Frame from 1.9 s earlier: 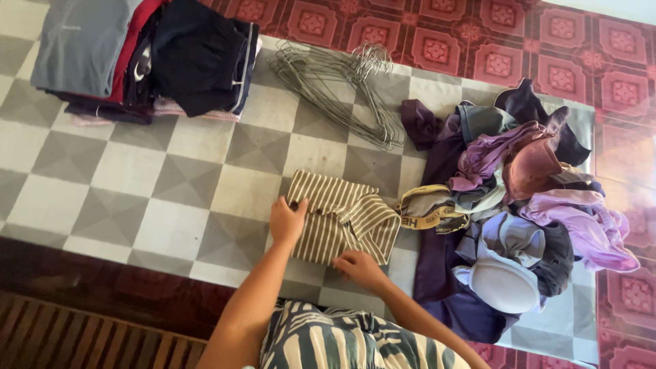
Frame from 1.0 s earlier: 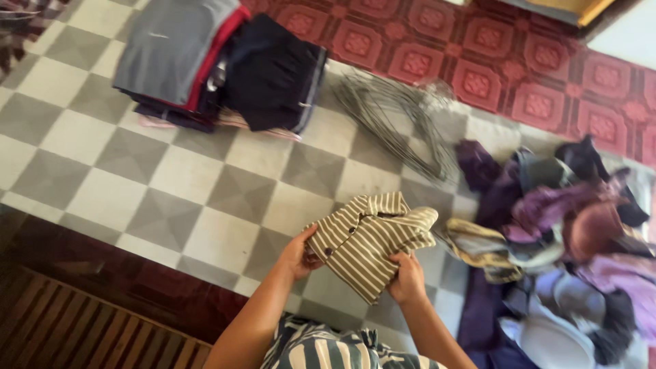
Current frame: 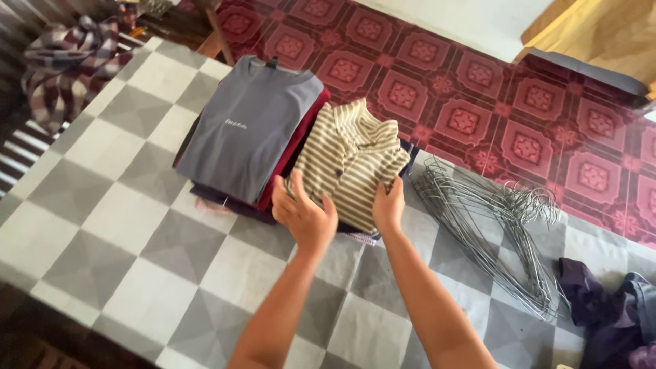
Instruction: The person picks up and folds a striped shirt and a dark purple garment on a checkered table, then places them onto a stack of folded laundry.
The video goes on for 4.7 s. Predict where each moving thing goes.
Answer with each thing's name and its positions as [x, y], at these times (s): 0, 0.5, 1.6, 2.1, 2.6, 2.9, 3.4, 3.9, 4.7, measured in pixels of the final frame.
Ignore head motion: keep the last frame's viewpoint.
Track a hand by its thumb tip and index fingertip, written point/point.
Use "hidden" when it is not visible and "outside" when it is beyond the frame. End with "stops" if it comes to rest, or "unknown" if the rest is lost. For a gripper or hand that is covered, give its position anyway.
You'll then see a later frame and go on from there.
dark purple shirt with white piping: [610, 318] [610, 318] [610, 318] [610, 318] [610, 318] [610, 318] outside outside outside
left hand: [326, 195]/[299, 173] [361, 174]/[357, 144] [353, 262]/[329, 230] [554, 344]/[557, 330] [621, 343]/[614, 321] [614, 312]/[621, 287] [599, 277]/[591, 274] [612, 328]/[613, 321] [539, 348]/[516, 335]
right hand: [382, 184]/[389, 176] [353, 170]/[359, 145] [430, 319]/[438, 287] outside outside outside outside [634, 361]/[640, 348] outside

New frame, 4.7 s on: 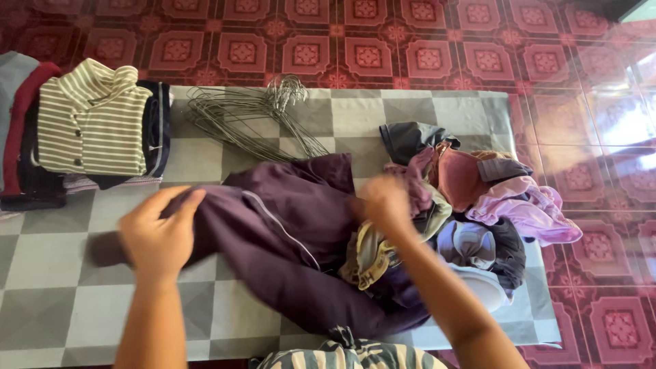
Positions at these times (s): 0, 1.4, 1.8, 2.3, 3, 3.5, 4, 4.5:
dark purple shirt with white piping: [292, 241] [231, 259] [232, 258] [274, 276] [276, 281] [271, 295] [294, 285] [276, 281]
gray underwear with yellow waistband: [371, 256] [305, 334] stops
left hand: [188, 192]/[177, 192] [147, 260]/[155, 265] [225, 294]/[216, 250] [230, 256]/[241, 244] [244, 275]/[241, 263] [222, 250]/[216, 240] [248, 279]/[261, 263] [251, 276]/[265, 267]
right hand: [363, 201]/[367, 197] [291, 249]/[292, 251] [278, 276]/[277, 271] [310, 297]/[327, 240] [281, 292]/[276, 260] [284, 321]/[287, 290] [344, 246]/[338, 228] [268, 289]/[265, 291]

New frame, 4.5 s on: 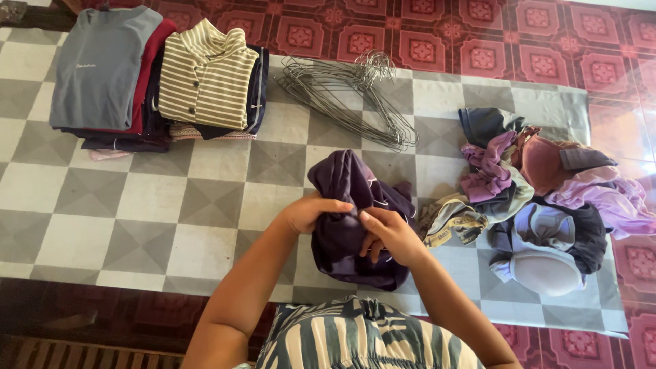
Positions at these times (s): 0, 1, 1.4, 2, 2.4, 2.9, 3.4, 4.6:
dark purple shirt with white piping: [357, 222] [349, 230] [334, 220] [336, 223] [357, 190] [341, 203] [341, 198] [363, 211]
left hand: [346, 208]/[354, 205] [347, 203]/[352, 191] [242, 168]/[247, 164] [316, 197]/[314, 189] [210, 182]/[210, 174] [321, 231]/[319, 207] [247, 155]/[250, 148] [324, 186]/[300, 176]
right hand: [364, 218]/[357, 222] [394, 185]/[382, 181] [430, 178]/[423, 174] [425, 179]/[424, 179] [521, 200]/[516, 197] [374, 243]/[376, 227] [419, 184]/[422, 164] [367, 209]/[368, 196]

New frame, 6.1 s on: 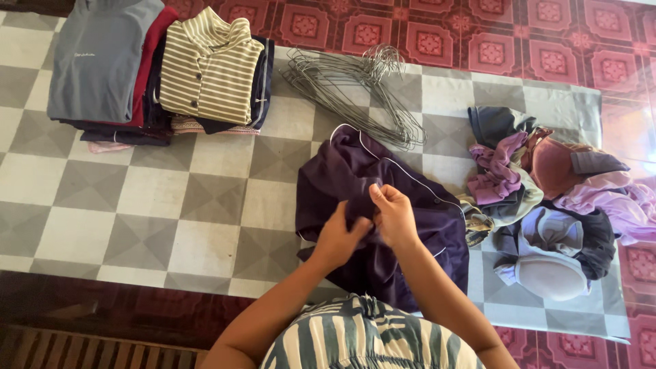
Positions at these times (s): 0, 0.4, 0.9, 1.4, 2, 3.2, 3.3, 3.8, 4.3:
dark purple shirt with white piping: [379, 217] [377, 220] [377, 217] [370, 214] [369, 218] [348, 211] [347, 209] [356, 206] [347, 193]
left hand: [360, 217]/[349, 204] [358, 212]/[347, 205] [335, 199]/[341, 205] [297, 188]/[300, 195] [344, 216]/[326, 185] [303, 219]/[312, 193] [307, 229]/[314, 196] [275, 193]/[280, 186] [201, 134]/[202, 125]
right hand: [377, 185]/[379, 199] [410, 166]/[410, 181] [365, 230]/[356, 226] [404, 199]/[397, 195] [442, 173]/[434, 170] [360, 286]/[366, 268] [364, 282]/[367, 269] [462, 208]/[467, 214] [524, 188]/[526, 176]

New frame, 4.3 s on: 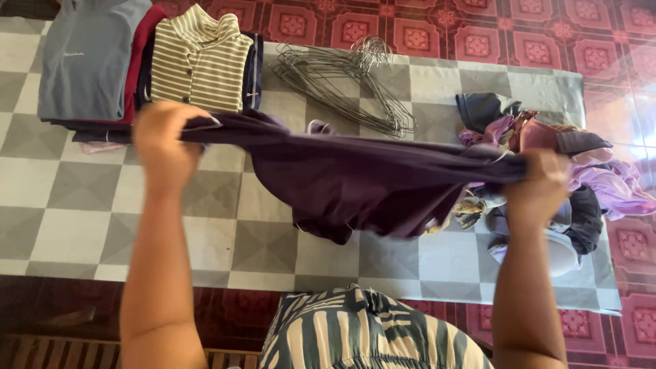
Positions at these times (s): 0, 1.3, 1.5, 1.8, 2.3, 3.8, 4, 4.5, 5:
dark purple shirt with white piping: [348, 179] [346, 182] [339, 185] [336, 168] [335, 166] [357, 175] [355, 184] [346, 156] [328, 84]
left hand: [203, 126]/[204, 117] [334, 181]/[333, 161] [345, 270]/[354, 228] [308, 238]/[322, 207] [276, 237]/[277, 222] [266, 251]/[259, 238] [260, 276]/[263, 249] [217, 141]/[220, 135] unknown
right hand: [517, 169]/[519, 157] [405, 219]/[420, 227] [385, 249]/[397, 255] [429, 193]/[427, 190] [408, 213]/[412, 204] [474, 238]/[467, 237] [476, 246]/[466, 244] [489, 189]/[493, 172] [560, 153]/[574, 118]

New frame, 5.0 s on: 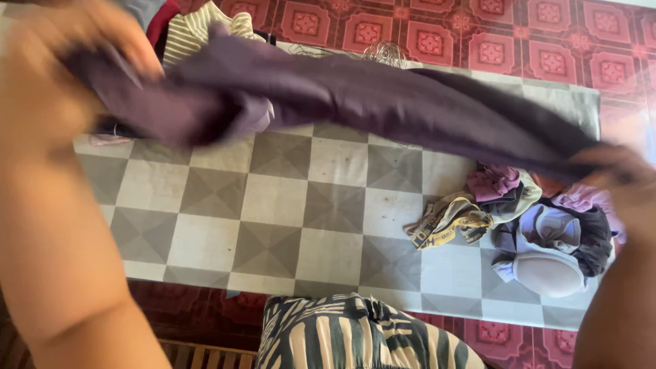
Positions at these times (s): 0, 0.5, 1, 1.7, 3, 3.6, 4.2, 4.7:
dark purple shirt with white piping: [338, 97] [357, 203] [360, 179] [363, 176] [354, 186] [353, 193] [361, 189] [354, 181]
right hand: [574, 185]/[592, 150] [481, 302]/[476, 290] [482, 218]/[482, 212] [483, 224]/[487, 235] [483, 227]/[481, 236] [484, 240]/[489, 245] [445, 161]/[450, 132] [464, 134]/[473, 125]

